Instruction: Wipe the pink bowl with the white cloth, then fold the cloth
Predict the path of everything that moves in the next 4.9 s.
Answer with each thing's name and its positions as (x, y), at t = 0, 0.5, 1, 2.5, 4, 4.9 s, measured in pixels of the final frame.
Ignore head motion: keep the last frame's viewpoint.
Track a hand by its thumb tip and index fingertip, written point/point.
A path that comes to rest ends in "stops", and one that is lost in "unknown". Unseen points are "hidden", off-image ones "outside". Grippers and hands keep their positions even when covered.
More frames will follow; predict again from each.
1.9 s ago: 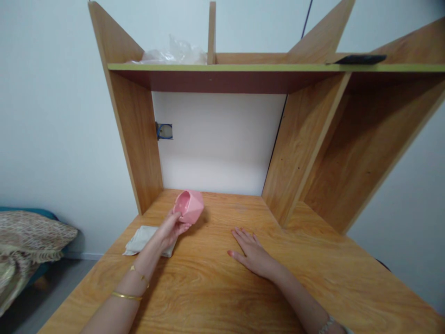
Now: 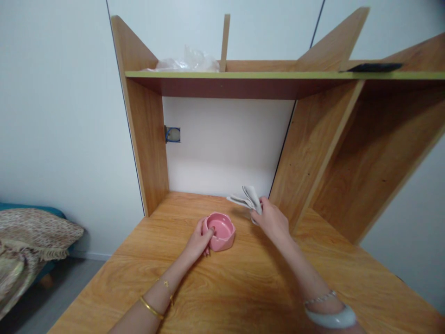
white cloth: (247, 199) (250, 227) (259, 228) (245, 241) (248, 247) (247, 249)
left hand: (214, 228)/(209, 220) (214, 228)/(208, 221) (215, 228)/(209, 221) (219, 241)/(223, 218) (228, 249)/(219, 215) (222, 246)/(216, 214)
right hand: (254, 210)/(255, 206) (255, 234)/(261, 234) (270, 222)/(271, 227) (232, 239)/(240, 221) (239, 231)/(251, 212) (232, 236)/(247, 213)

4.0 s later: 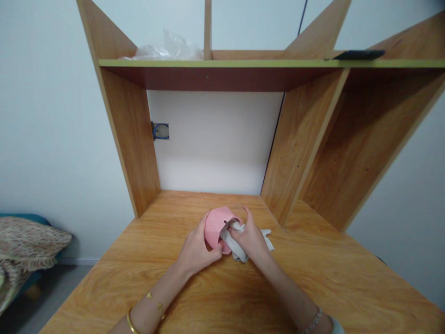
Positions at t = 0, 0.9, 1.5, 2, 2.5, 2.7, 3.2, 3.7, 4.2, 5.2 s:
pink bowl: (219, 227) (216, 231) (216, 238) (225, 219) (222, 225) (221, 230) (219, 229) (222, 221) (221, 232) (221, 224)
left hand: (220, 245)/(211, 212) (214, 243)/(208, 211) (215, 245)/(211, 211) (227, 241)/(209, 215) (225, 244)/(216, 220) (222, 247)/(211, 215) (213, 231)/(195, 205) (226, 244)/(209, 216) (221, 250)/(212, 217) (223, 242)/(209, 213)
right hand: (231, 227)/(243, 207) (224, 232)/(240, 208) (228, 234)/(229, 208) (234, 225)/(241, 208) (234, 227)/(247, 207) (235, 226)/(247, 204) (233, 231)/(239, 210) (228, 230)/(232, 213) (233, 229)/(244, 205) (229, 230)/(237, 211)

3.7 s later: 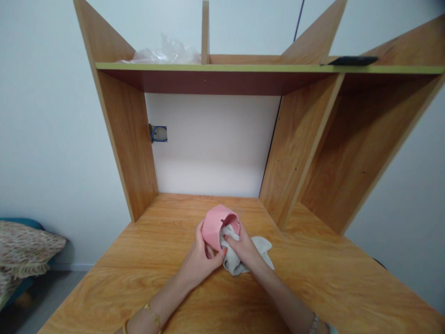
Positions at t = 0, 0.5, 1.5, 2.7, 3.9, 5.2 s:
pink bowl: (220, 225) (219, 237) (218, 228) (220, 225) stops
right hand: (226, 234)/(230, 217) (231, 233)/(242, 208) (227, 234)/(235, 215) (229, 232)/(235, 212) (237, 230)/(240, 211) (235, 229)/(238, 212)

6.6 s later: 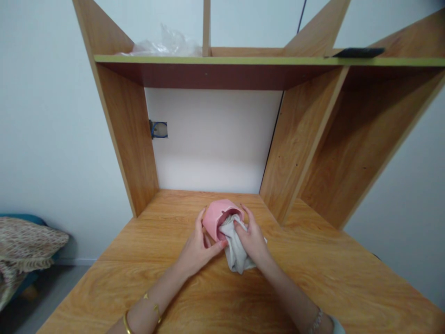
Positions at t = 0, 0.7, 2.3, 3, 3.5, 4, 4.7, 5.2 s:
pink bowl: (221, 219) (220, 236) (219, 234) (223, 220) (212, 223) (201, 214) (219, 222) (260, 217)
white cloth: (238, 247) (240, 255) (239, 259) (238, 252) (242, 248) (243, 255) (215, 279) (215, 279)
left hand: (224, 241)/(205, 210) (218, 249)/(217, 219) (215, 245)/(212, 214) (223, 243)/(204, 209) (209, 226)/(199, 211) (195, 216)/(192, 211) (217, 229)/(204, 213) (214, 230)/(213, 239)
right hand: (236, 223)/(241, 206) (231, 230)/(238, 207) (231, 233)/(238, 207) (234, 226)/(239, 209) (233, 220)/(241, 208) (243, 238)/(246, 236) (231, 224)/(227, 217) (272, 218)/(267, 210)

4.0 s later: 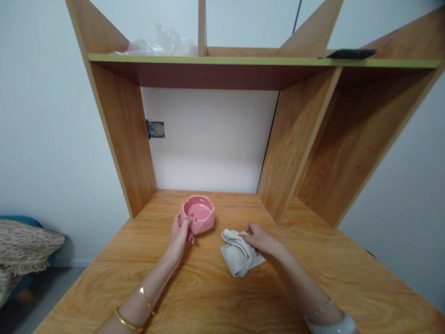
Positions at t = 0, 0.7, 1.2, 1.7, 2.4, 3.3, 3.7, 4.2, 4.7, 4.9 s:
pink bowl: (198, 213) (216, 221) (256, 216) (259, 219) stops
white cloth: (240, 253) (212, 278) (212, 278) (212, 277) (213, 274) (218, 252) (219, 252) (214, 249) (217, 252) (218, 252)
left hand: (192, 216)/(189, 211) (213, 228)/(201, 212) (211, 230)/(210, 239) (207, 236)/(203, 246) (211, 239)/(213, 227) (181, 235)/(186, 234) (175, 261)/(188, 247) (179, 223)/(184, 221) (187, 235)/(196, 238) (193, 247)/(206, 250)
right hand: (240, 236)/(243, 235) (228, 224)/(224, 216) (269, 216)/(264, 209) (271, 217)/(267, 214) (229, 262)/(225, 258) (243, 254)/(244, 244) (245, 251)/(243, 249) (241, 246)/(242, 245) (244, 250)/(246, 245) (252, 249)/(252, 247)

